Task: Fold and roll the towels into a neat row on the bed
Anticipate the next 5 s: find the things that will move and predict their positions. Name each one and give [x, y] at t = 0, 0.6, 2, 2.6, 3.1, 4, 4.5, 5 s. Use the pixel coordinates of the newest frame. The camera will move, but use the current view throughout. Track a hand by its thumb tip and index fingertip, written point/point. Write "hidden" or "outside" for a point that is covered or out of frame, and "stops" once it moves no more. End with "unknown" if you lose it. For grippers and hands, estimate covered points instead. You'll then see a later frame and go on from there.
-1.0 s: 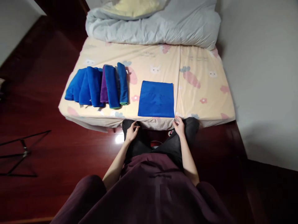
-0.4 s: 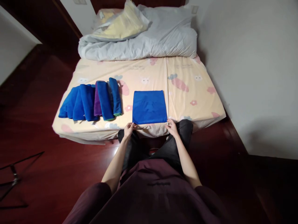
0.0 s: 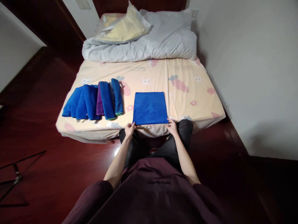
left hand: [135, 122]/[134, 125] [137, 127]/[135, 124] [134, 120]/[133, 122] [134, 119]/[133, 121] [134, 119]/[133, 121] [136, 127]/[138, 121] [134, 122]/[136, 119] [134, 118]/[134, 121]
right hand: [165, 125]/[166, 119] [167, 125]/[165, 123] [167, 118]/[166, 121] [167, 118]/[167, 120] [167, 118]/[168, 120] [164, 124]/[161, 119] [167, 122]/[164, 117] [166, 118]/[166, 119]

